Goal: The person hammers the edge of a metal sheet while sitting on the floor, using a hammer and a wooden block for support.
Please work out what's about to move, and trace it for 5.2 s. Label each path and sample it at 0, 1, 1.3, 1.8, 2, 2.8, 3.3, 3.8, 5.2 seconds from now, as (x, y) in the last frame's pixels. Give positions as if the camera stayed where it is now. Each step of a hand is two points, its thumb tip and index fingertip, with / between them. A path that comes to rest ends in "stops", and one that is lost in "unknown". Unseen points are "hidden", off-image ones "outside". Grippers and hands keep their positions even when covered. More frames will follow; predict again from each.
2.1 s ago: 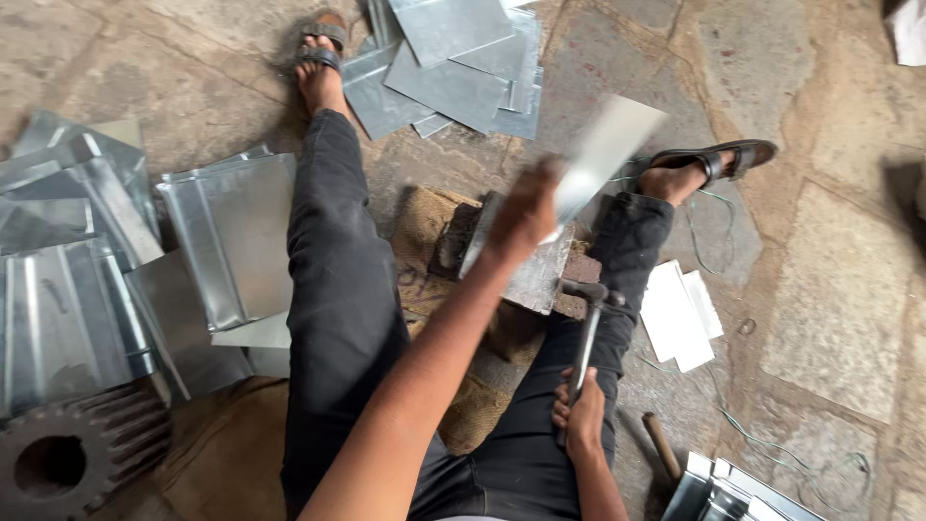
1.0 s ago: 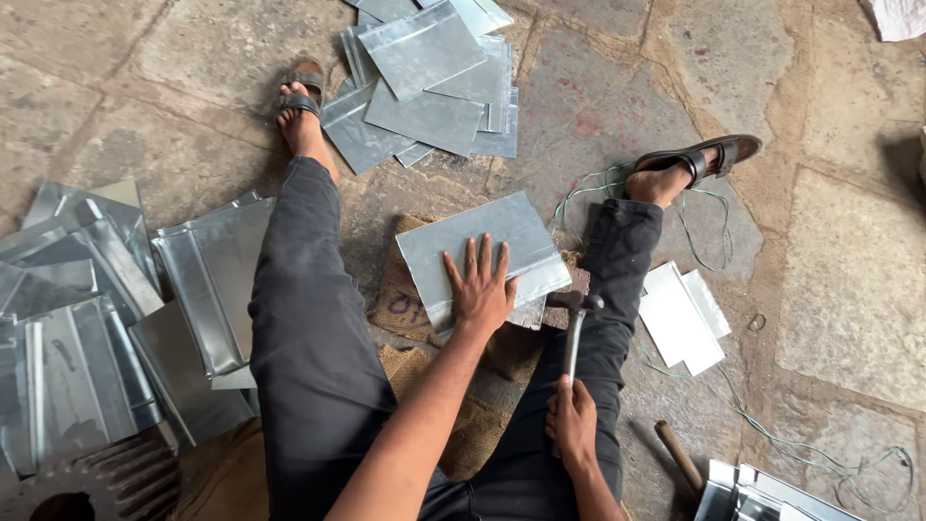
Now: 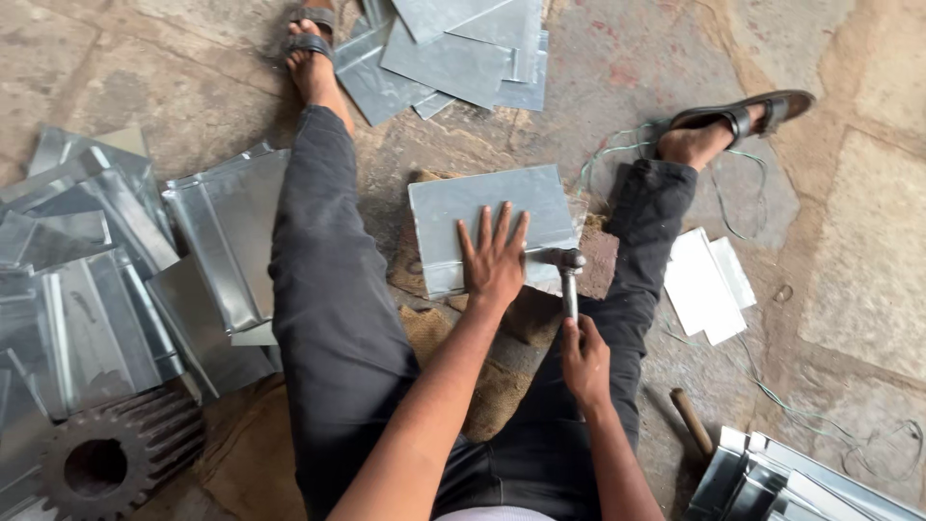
hammer: (570, 304) (727, 373) (845, 432) (859, 389) (765, 388) (589, 294) (627, 304) (639, 275) (583, 296)
galvanized metal sheet with folded edge: (492, 229) (482, 230) (482, 229) (481, 227) (479, 228) (482, 227) (475, 224) (474, 223) (524, 209)
left hand: (519, 247)/(521, 211) (448, 223)/(408, 229) (445, 222)/(407, 229) (446, 220)/(410, 226) (444, 221)/(405, 230) (444, 218)/(406, 226) (439, 218)/(403, 229) (432, 214)/(399, 226) (455, 227)/(424, 218)
right hand: (567, 316)/(562, 326) (754, 387)/(756, 340) (728, 373)/(709, 352) (855, 407)/(779, 373) (783, 380)/(761, 345) (598, 321)/(587, 336) (611, 302)/(609, 319) (602, 307)/(587, 317) (585, 337)/(604, 305)

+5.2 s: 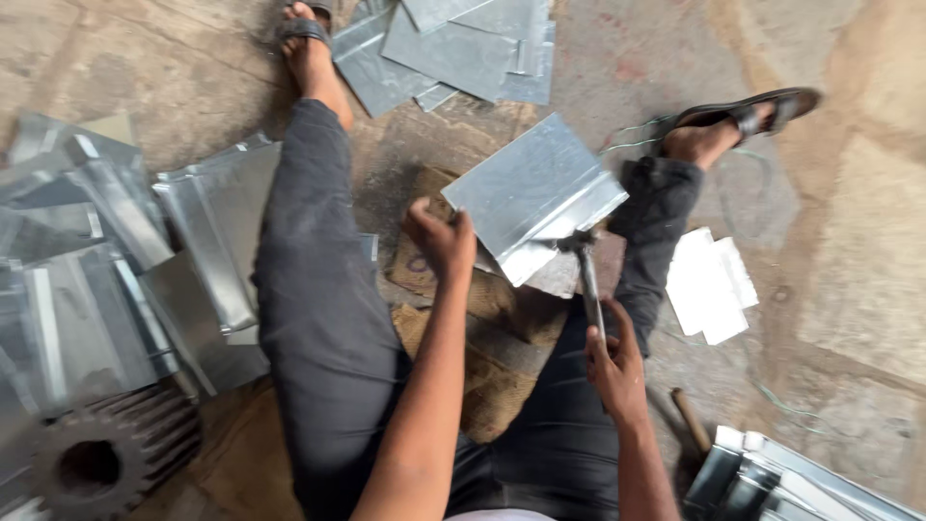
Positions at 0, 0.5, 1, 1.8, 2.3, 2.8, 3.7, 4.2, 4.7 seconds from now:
hammer: (590, 289) (563, 290) (574, 307) (559, 266) (620, 280) (824, 352) (611, 278) (526, 304) (568, 288)
galvanized metal sheet with folded edge: (534, 198) (561, 157) (536, 128) (486, 135) (481, 137) (481, 137) (563, 157) (597, 214) (633, 248)
left hand: (461, 214)/(431, 203) (493, 162)/(459, 145) (490, 176)/(446, 188) (494, 169)/(455, 184) (490, 174)/(449, 185) (483, 169)/(448, 184) (479, 166)/(446, 179) (440, 189)/(403, 203) (481, 184)/(450, 187)
right hand: (592, 331)/(611, 299) (554, 333)/(574, 307) (553, 342)/(569, 318) (553, 313)/(562, 322) (605, 305)/(582, 300) (688, 346)/(653, 337) (588, 326)/(571, 336) (553, 327)/(561, 325) (547, 316)/(567, 303)

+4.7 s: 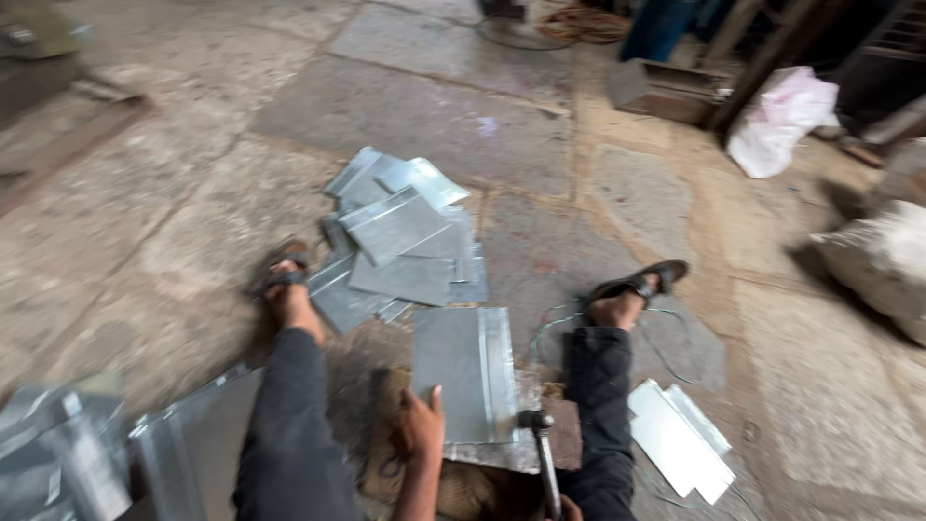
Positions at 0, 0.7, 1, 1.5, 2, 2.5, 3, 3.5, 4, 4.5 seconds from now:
hammer: (547, 466) (564, 440) (528, 457) (513, 458) (545, 456) (557, 488) (541, 438) (553, 454) (544, 447) (542, 453)
galvanized metal sheet with folded edge: (463, 373) (446, 371) (444, 368) (441, 365) (443, 356) (389, 242) stops
galvanized metal sheet with folded edge: (200, 449) (200, 449) (200, 449) (200, 449) (200, 449) (200, 449) (200, 449) (200, 449) (200, 449) (194, 478)
left hand: (436, 388)/(411, 399) (421, 391)/(398, 405) (419, 387)/(394, 400) (416, 383)/(391, 394) (395, 379)/(393, 381) (397, 348)/(384, 352) (449, 379)/(433, 356) outside outside (239, 519)/(258, 517)
right hand: (537, 504)/(553, 484) (558, 485)/(575, 447) (523, 492)/(533, 460) (523, 495)/(530, 468) (557, 478)/(550, 463) (539, 487)/(534, 473) (537, 468)/(545, 448) (541, 477)/(553, 456) (536, 477)/(549, 456) (534, 480)/(548, 461)

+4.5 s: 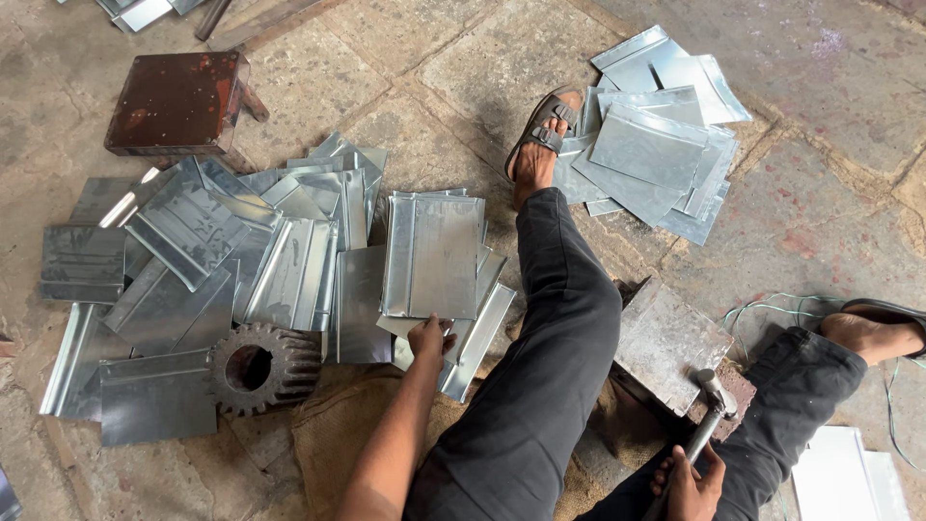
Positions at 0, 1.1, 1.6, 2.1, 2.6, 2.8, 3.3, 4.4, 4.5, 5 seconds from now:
hammer: (700, 434) (696, 437) (694, 432) (714, 446) (702, 435) (702, 430) (703, 430) (640, 395) (638, 387) (757, 402)
galvanized metal sheet with folded edge: (434, 256) (597, 137) (646, 308) (666, 294) (645, 289) (672, 283) (662, 279) (646, 245) stops
left hand: (434, 315)/(444, 321) (513, 205)/(514, 185) (603, 256)/(606, 242) (596, 315)/(579, 315) (605, 259)/(608, 251) (607, 255)/(588, 226) (602, 268)/(587, 272) (616, 264)/(600, 263) stops
right hand: (676, 448)/(702, 445) (670, 443)/(695, 439) (680, 446)/(698, 438) (698, 456)/(719, 451) (675, 440)/(714, 437) (675, 437)/(714, 431) (690, 438)/(669, 434) (630, 428)/(619, 448) (637, 423)/(622, 439) (693, 405)/(691, 401)

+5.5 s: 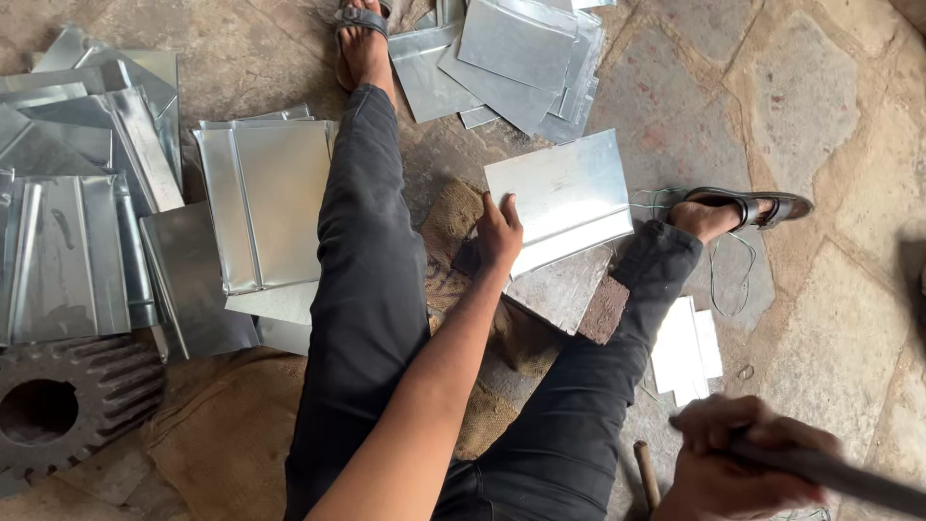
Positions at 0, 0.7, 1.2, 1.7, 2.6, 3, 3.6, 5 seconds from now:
hammer: (846, 476) (871, 472) (637, 315) (630, 330) (606, 335) (872, 504) (899, 486) (898, 444)
galvanized metal sheet with folded edge: (560, 201) (557, 205) (559, 201) (557, 206) (559, 214) (556, 218) (553, 223) (543, 226)
left hand: (509, 197)/(497, 195) (515, 205)/(483, 197) (513, 206)/(486, 198) (511, 208)/(493, 206) (506, 209)/(490, 206) (522, 215)/(480, 206) (516, 224)/(481, 218) (505, 230)/(469, 223)
right hand: (786, 471)/(740, 419) (845, 491)/(778, 432) (619, 383)/(601, 388) (649, 379)/(639, 361) (592, 392)/(579, 397) outside/(823, 457) (885, 500)/(861, 476) (880, 478)/(833, 407)

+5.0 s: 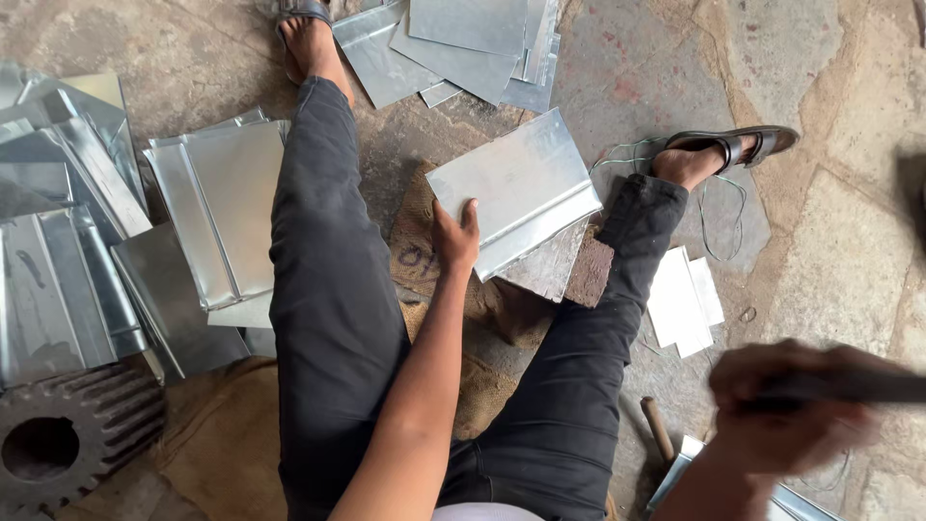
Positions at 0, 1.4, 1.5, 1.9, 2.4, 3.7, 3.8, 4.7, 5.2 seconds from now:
hammer: (861, 386) (712, 267) (860, 361) (577, 279) (905, 419) (888, 324) (924, 384) (646, 280) (882, 427)
galvanized metal sheet with folded edge: (515, 192) (507, 198) (510, 193) (502, 192) (497, 205) (494, 208) (493, 210) (490, 208) (514, 185)
left hand: (475, 201)/(439, 197) (467, 204)/(438, 199) (472, 201)/(435, 195) (470, 203)/(432, 199) (463, 208)/(428, 199) (452, 209)/(421, 203) (452, 208)/(421, 204) (441, 209)/(407, 205) (469, 193)/(435, 195)
right hand: (842, 422)/(799, 354) (674, 331)/(666, 356) (847, 404)/(775, 369) (603, 321)/(594, 328) outside/(862, 400) (836, 377)/(781, 351) outside/(852, 364) (625, 321)/(623, 327) (865, 440)/(811, 402)

